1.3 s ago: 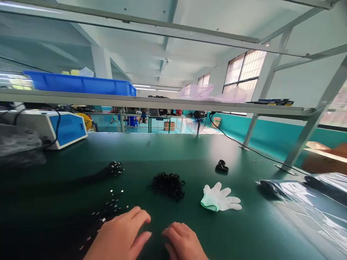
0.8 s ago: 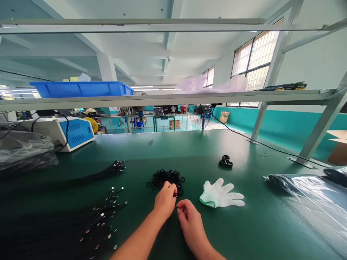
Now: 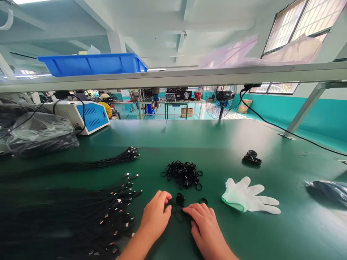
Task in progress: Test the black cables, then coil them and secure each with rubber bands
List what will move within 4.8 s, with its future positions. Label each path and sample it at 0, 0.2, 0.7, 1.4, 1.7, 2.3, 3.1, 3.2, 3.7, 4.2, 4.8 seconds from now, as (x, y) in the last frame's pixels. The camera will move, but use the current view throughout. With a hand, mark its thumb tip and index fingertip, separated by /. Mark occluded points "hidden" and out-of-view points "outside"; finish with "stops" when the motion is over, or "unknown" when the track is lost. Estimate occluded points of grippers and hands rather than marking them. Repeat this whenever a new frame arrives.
left hand: (166, 205)/(171, 200) (170, 202)/(171, 202) (174, 207)/(177, 209) (173, 201)/(177, 202) (180, 207)/(180, 211) (168, 207)/(166, 219) (174, 205)/(181, 207) (172, 207)/(178, 209) (171, 211)/(179, 213) (172, 213)/(178, 214) (177, 213)/(179, 213)
right hand: (197, 223)/(183, 211) (200, 223)/(186, 216) (198, 220)/(191, 214) (189, 217)/(183, 212) (194, 206)/(187, 200) (189, 220)/(188, 225) (189, 213)/(185, 219) (188, 213)/(185, 219) (188, 212)/(184, 217) (188, 213)/(184, 215) (183, 218)/(179, 220)

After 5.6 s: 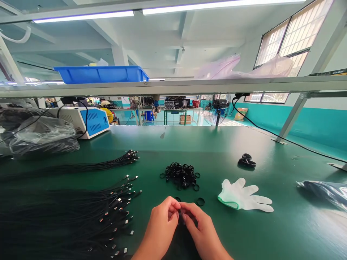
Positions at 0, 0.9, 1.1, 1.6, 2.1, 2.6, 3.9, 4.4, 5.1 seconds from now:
black rubber band: (200, 201) (200, 201) (199, 201) (198, 198) (196, 195) (194, 200) (186, 198) (186, 209) (188, 204)
left hand: (176, 211)/(180, 212) (173, 198)/(174, 199) (173, 198)/(174, 202) (169, 196)/(172, 198) (187, 193)/(190, 194) (181, 198)/(183, 201) (183, 193)/(184, 198) (167, 192)/(164, 194) (180, 199)/(183, 203)
right hand: (183, 214)/(177, 210) (197, 220)/(182, 209) (196, 211)/(186, 202) (203, 208)/(191, 200) (198, 194)/(196, 196) (195, 195)/(194, 199) (192, 197)/(187, 196) (194, 209)/(186, 212) (192, 199)/(189, 205)

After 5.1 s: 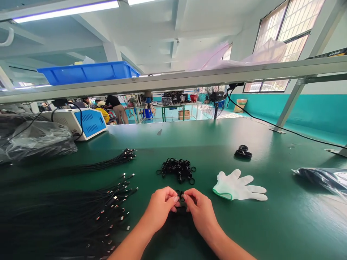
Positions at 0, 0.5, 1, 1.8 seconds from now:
black rubber band: (181, 199) (176, 209) (177, 201) hidden
left hand: (173, 195)/(176, 198) (164, 173)/(161, 173) (174, 197)/(176, 199) (180, 176)/(179, 174)
right hand: (184, 193)/(182, 199) (182, 202)/(179, 207) (178, 200)/(180, 207) (184, 200)/(185, 205)

